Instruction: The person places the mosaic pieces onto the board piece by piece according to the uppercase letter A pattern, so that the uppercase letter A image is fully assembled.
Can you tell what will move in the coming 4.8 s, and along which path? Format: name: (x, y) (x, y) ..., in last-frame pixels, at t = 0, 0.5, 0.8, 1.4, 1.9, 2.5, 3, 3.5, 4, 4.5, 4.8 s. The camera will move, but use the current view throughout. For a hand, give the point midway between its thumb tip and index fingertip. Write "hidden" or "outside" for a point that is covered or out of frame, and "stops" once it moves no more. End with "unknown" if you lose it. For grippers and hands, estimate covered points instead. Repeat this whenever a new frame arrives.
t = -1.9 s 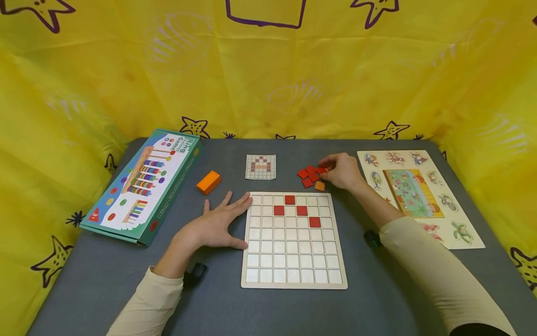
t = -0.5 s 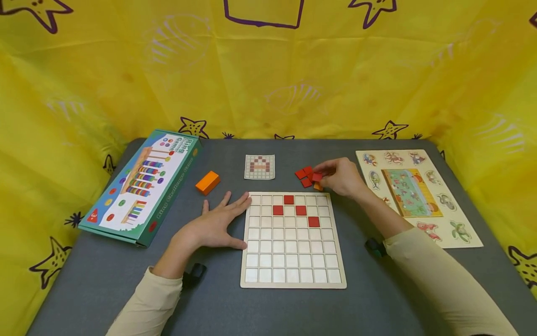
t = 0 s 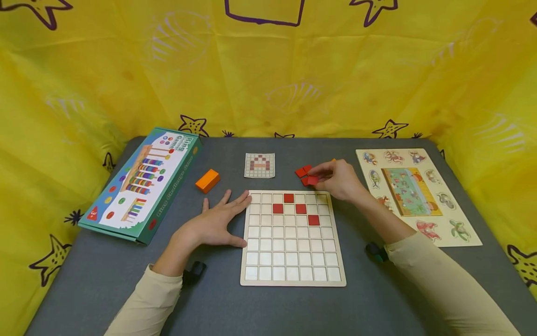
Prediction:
red square mosaic tile: (313, 180) (304, 189) (300, 193) (291, 203) (280, 212) (271, 218) (269, 219) stops
right hand: (310, 182) (302, 190) (298, 195) (287, 206) (277, 214) (270, 220) (267, 221) (265, 220) (265, 219) (276, 208) (291, 196)

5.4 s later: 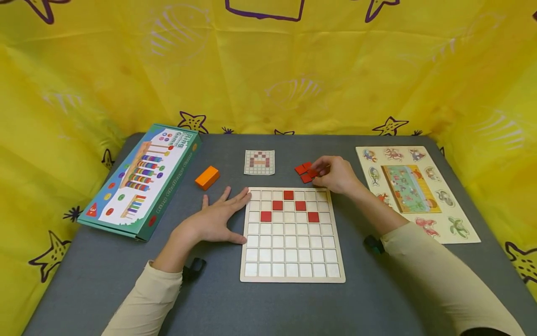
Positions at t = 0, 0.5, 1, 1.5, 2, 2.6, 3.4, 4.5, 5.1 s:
red square mosaic tile: (313, 174) (313, 174) (311, 174) (310, 173) (311, 171) (313, 174) (313, 200) (314, 226) (315, 229)
right hand: (311, 176) (310, 174) (310, 174) (309, 174) (310, 172) (311, 174) (311, 201) (312, 228) (313, 231)

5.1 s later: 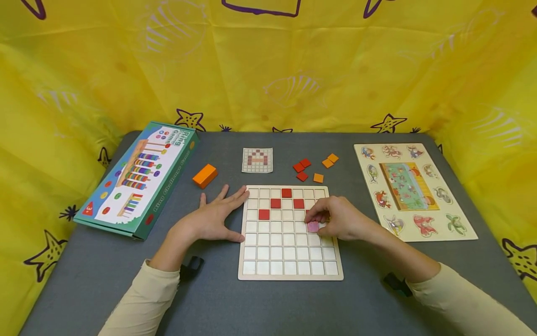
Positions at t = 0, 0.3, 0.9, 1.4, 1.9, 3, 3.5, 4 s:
right hand: (311, 229) (311, 229) (311, 226) (307, 200) (301, 180) (301, 177) (300, 179) (295, 183)

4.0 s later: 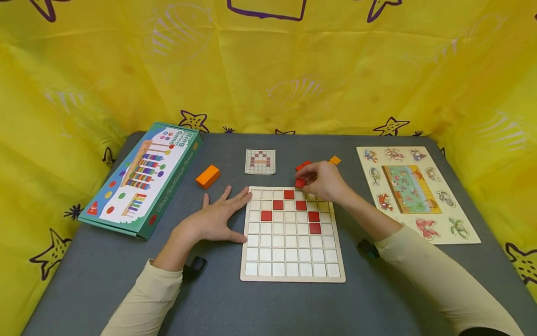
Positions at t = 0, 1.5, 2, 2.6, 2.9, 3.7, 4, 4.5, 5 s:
red square mosaic tile: (300, 183) (274, 216) (269, 226) stops
right hand: (297, 185) (273, 219) (267, 227) (265, 229) (263, 230) (264, 229) (264, 229) (270, 217) (285, 196)

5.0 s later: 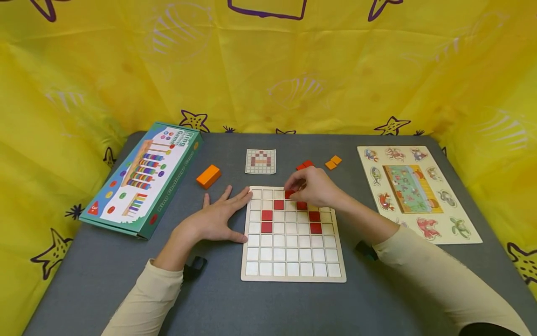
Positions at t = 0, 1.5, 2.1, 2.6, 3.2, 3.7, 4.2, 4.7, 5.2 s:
red square mosaic tile: (308, 164) (308, 165) (307, 166) (308, 167) (310, 168) (313, 174) (311, 182) (312, 193) (313, 203)
right hand: (286, 196) (309, 164) (307, 165) (306, 166) (309, 167) (312, 174) (310, 183) (310, 196) (311, 205)

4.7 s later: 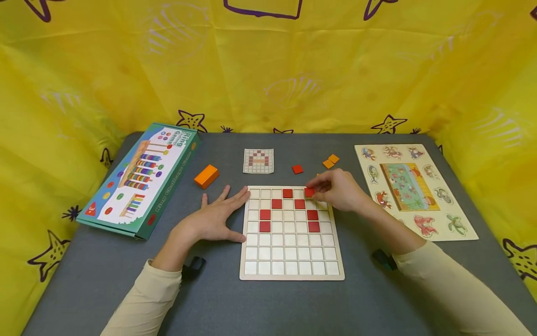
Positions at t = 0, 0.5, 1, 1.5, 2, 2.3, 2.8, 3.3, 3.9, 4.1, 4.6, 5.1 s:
red square mosaic tile: (310, 192) (311, 202) (311, 212) (313, 223) (314, 234) (316, 237) stops
right hand: (308, 195) (308, 204) (310, 214) (311, 225) (313, 237) (314, 240) (314, 242) (314, 243) (310, 239) (310, 234) (309, 216) (306, 195)

